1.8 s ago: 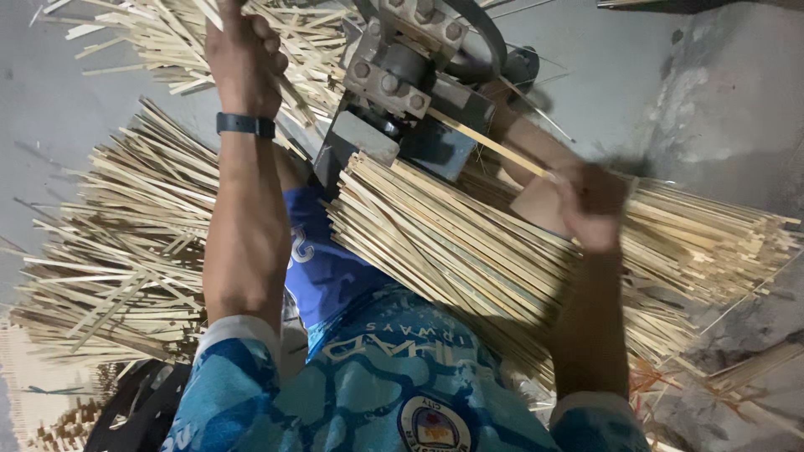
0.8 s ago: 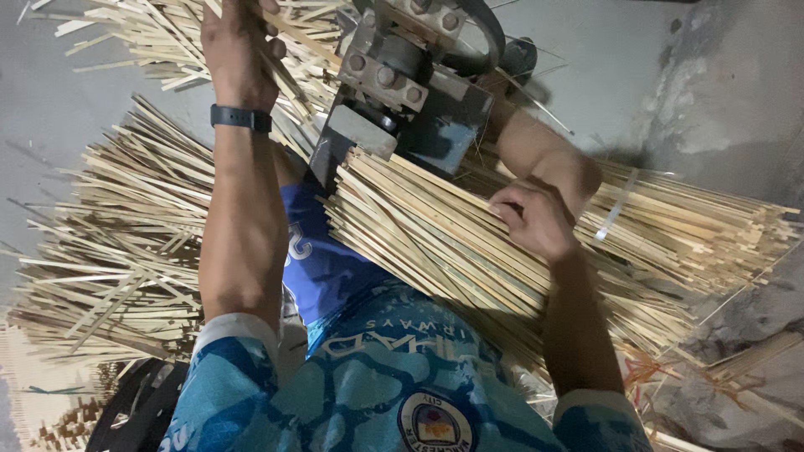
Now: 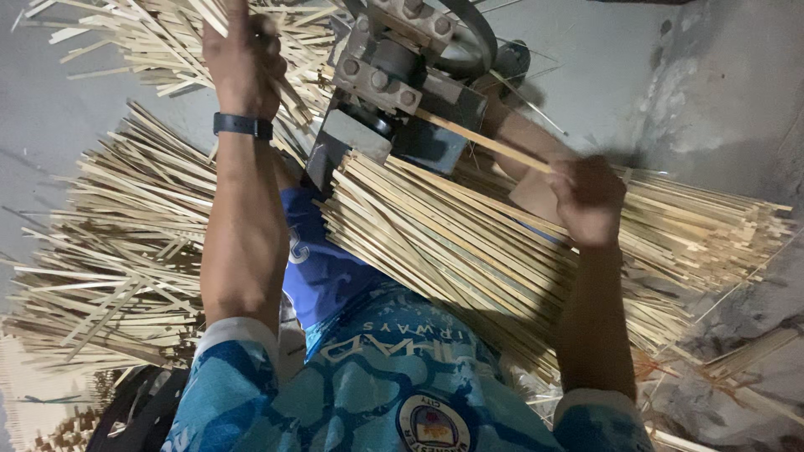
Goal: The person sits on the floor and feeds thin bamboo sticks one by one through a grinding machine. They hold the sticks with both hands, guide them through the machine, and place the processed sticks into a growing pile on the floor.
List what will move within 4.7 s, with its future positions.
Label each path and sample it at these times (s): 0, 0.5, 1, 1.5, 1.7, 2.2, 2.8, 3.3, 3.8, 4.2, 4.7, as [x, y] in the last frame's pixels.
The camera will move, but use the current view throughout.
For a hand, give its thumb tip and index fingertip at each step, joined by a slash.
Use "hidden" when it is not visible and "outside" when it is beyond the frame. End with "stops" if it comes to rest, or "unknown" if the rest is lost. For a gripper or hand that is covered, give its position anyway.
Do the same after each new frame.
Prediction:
bunch of split bamboo strips: [251, 53] [265, 60] [249, 48] [261, 56] [266, 56] [246, 51] [251, 50] [238, 50] [265, 56] [234, 47] [266, 54]
thin bamboo stick: [515, 153] [471, 138] hidden hidden hidden hidden hidden hidden hidden hidden hidden
thin bamboo stick: hidden hidden [508, 170] [422, 110] [309, 46] hidden hidden hidden hidden hidden hidden
thin bamboo stick: hidden hidden hidden hidden hidden hidden [495, 205] [503, 153] [305, 50] hidden hidden
thin bamboo stick: hidden hidden hidden hidden hidden hidden hidden hidden hidden [491, 149] [332, 59]
left hand: outside/[241, 7] [274, 9]/[270, 20] outside/[254, 9] outside/[260, 13] outside/[266, 14] outside/[246, 21] outside/[252, 7] outside/[231, 15] [281, 6]/[274, 16] outside [273, 5]/[272, 3]
right hand: [548, 176]/[556, 169] [500, 177]/[510, 165] [531, 179]/[529, 177] [469, 201]/[470, 191] [476, 213]/[479, 209] [497, 165]/[500, 157] [501, 205]/[506, 197] [527, 160]/[527, 159] [470, 200]/[468, 197] [504, 156]/[500, 146] [479, 199]/[482, 204]

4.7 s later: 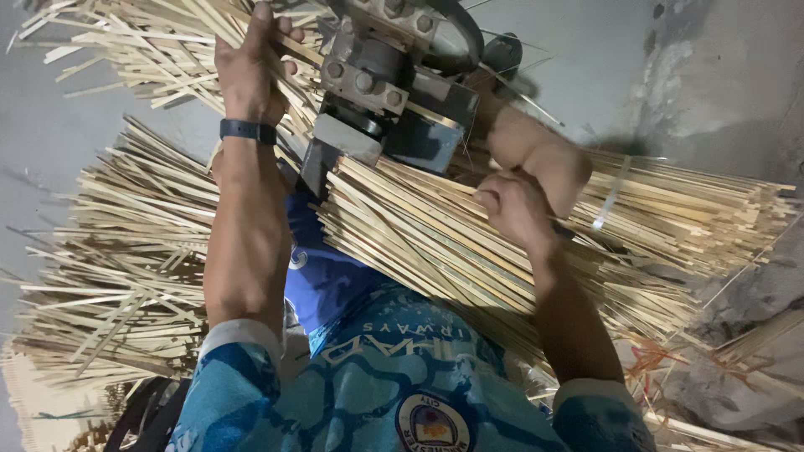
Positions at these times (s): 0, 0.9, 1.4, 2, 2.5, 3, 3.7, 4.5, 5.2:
bunch of split bamboo strips: [258, 60] [257, 61] [245, 57] [254, 57] [239, 53] outside [180, 46] [224, 54] [233, 55]
thin bamboo stick: hidden hidden [513, 166] [415, 109] hidden hidden hidden hidden hidden
thin bamboo stick: hidden hidden hidden hidden [523, 153] [468, 138] hidden hidden hidden
thin bamboo stick: hidden hidden hidden hidden hidden hidden hidden [484, 190] [381, 100]
left hand: [262, 11]/[261, 9] [267, 20]/[247, 17] [239, 2]/[252, 11] [267, 12]/[264, 16] outside outside outside/[172, 2] outside/[228, 10] [243, 7]/[251, 10]
right hand: [478, 194]/[481, 198] [485, 166]/[485, 156] [530, 177]/[530, 174] [460, 185]/[459, 174] [527, 162]/[533, 161] [484, 166]/[494, 150] [532, 178]/[538, 177] [506, 197]/[505, 195] [462, 199]/[463, 192]

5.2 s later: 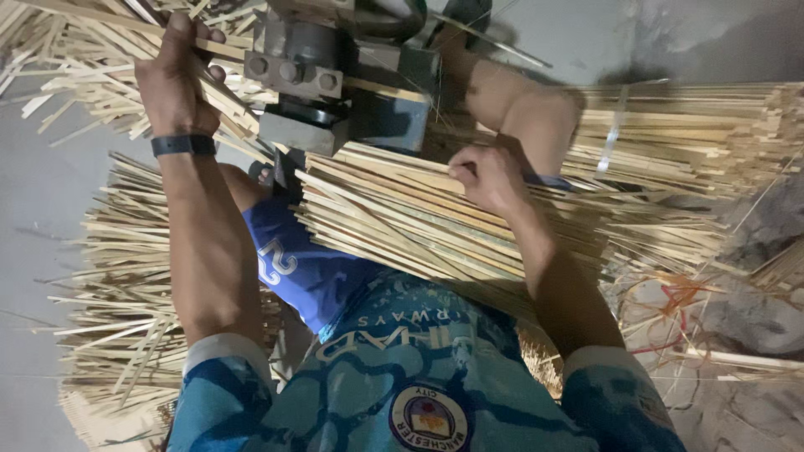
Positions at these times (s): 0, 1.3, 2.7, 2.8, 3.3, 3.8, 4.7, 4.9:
bunch of split bamboo strips: [182, 69] [196, 59] [200, 63] [196, 65] [181, 62] [196, 65] [192, 69] [201, 62]
thin bamboo stick: hidden hidden [409, 83] [362, 71] hidden hidden hidden hidden
thin bamboo stick: hidden hidden hidden hidden [472, 141] [431, 91] hidden hidden
thin bamboo stick: hidden hidden hidden hidden hidden hidden [413, 84] [368, 72]
left hand: [177, 16]/[189, 17] [195, 19]/[209, 21] [191, 11]/[207, 12] [186, 12]/[203, 15] [132, 10]/[160, 11] [188, 16]/[197, 18] [174, 10]/[188, 17] [194, 21]/[204, 21]
right hand: [452, 167]/[453, 159] [462, 132]/[463, 116] [434, 134]/[431, 121] [426, 158]/[427, 145] [466, 138]/[467, 134] [428, 121]/[430, 117] [443, 135]/[442, 124] [466, 168]/[465, 163]

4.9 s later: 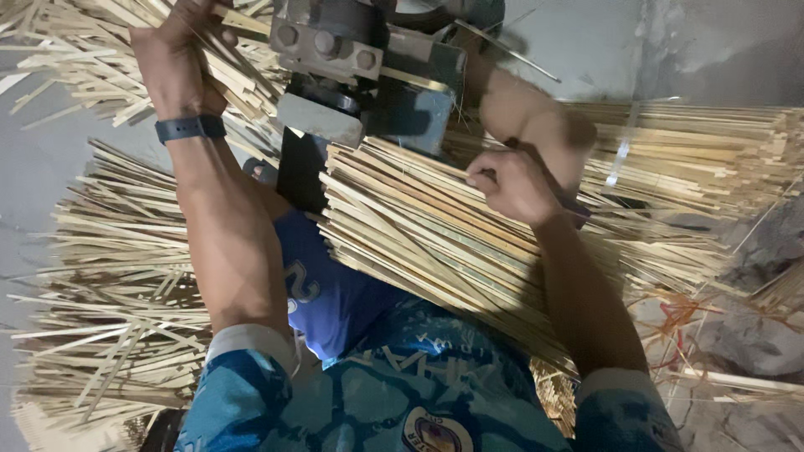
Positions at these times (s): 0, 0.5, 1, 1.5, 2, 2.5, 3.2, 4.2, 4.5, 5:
bunch of split bamboo strips: [201, 48] [175, 54] [200, 52] [172, 49] [184, 49] [187, 50] [198, 47] [183, 53] [189, 53] [197, 47]
thin bamboo stick: hidden [479, 105] [241, 25] hidden hidden hidden hidden hidden hidden hidden
thin bamboo stick: hidden hidden hidden [499, 152] [462, 99] hidden hidden hidden hidden hidden
thin bamboo stick: hidden hidden hidden hidden hidden [515, 134] [266, 36] hidden hidden hidden
thin bamboo stick: hidden hidden hidden hidden hidden hidden hidden [509, 121] [519, 110] [396, 76]
left hand: [197, 2]/[208, 4] outside/[162, 6] [190, 7]/[203, 5] outside/[150, 1] outside outside outside outside/[179, 1] outside/[191, 5] outside
right hand: [475, 178]/[473, 172] [484, 104]/[478, 99] [480, 181]/[477, 178] [533, 150]/[534, 146] [473, 145]/[474, 145] [548, 147]/[544, 139] [466, 203]/[475, 198] [566, 148]/[569, 136] [574, 121]/[574, 127] [480, 175]/[509, 121]

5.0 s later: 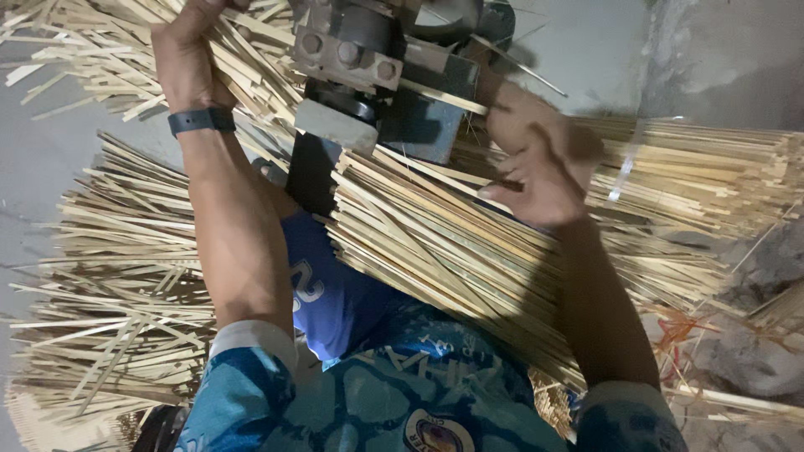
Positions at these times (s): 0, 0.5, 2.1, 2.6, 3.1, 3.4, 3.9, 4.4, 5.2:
bunch of split bamboo strips: [216, 48] [183, 48] hidden hidden hidden [159, 111] [164, 114] [218, 87] [60, 76]
thin bamboo stick: hidden hidden hidden hidden [500, 169] [502, 172] [525, 183] [515, 183] [500, 184]
right hand: [486, 185]/[517, 134] [493, 192]/[491, 186] [504, 120]/[503, 114] [486, 190]/[481, 184] [507, 172]/[514, 174] [513, 174]/[516, 175] [528, 175]/[536, 152] [536, 208]/[543, 196] [516, 175]/[520, 159]

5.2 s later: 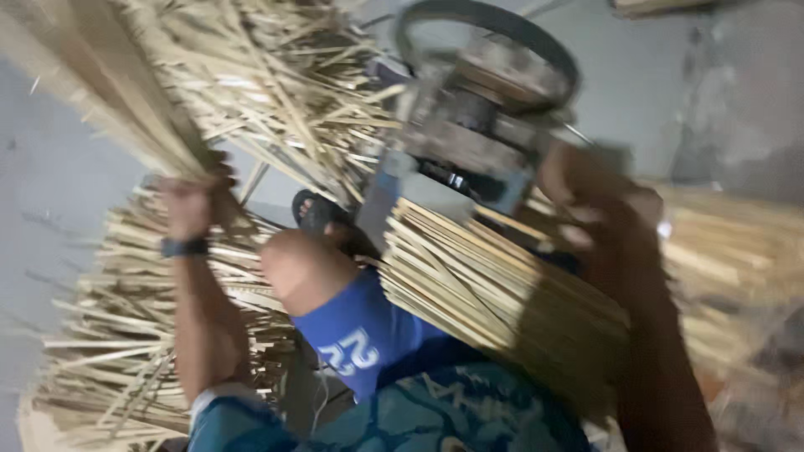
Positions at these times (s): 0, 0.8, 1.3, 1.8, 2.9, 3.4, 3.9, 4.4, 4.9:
bunch of split bamboo strips: [138, 107] [722, 366] [665, 330] [665, 330] hidden hidden hidden hidden hidden
large bundle of bamboo sticks: [509, 295] [513, 315] [437, 279] [457, 289] [501, 281] [497, 269] [516, 281] stops
thin bamboo stick: [540, 236] [566, 277] [566, 277] [566, 277] hidden hidden hidden hidden hidden
thin bamboo stick: hidden hidden hidden hidden hidden [517, 223] [574, 168] [523, 162] [334, 79]
thin bamboo stick: hidden hidden hidden hidden hidden hidden [506, 261] [506, 261] [528, 256]
left hand: [218, 166]/[228, 161] [536, 342]/[597, 234] [437, 303]/[457, 228] [450, 303]/[474, 229] [474, 298]/[482, 279] [450, 269]/[464, 267] [331, 165]/[331, 162] [304, 45]/[313, 52] [256, 41]/[272, 58]
right hand: [561, 231]/[565, 216] [803, 383]/[789, 363] [623, 301]/[618, 300] [641, 311]/[652, 313] [517, 309]/[498, 271] [528, 233]/[529, 220] [627, 190]/[619, 191] [538, 222]/[545, 209] [568, 256]/[564, 253]

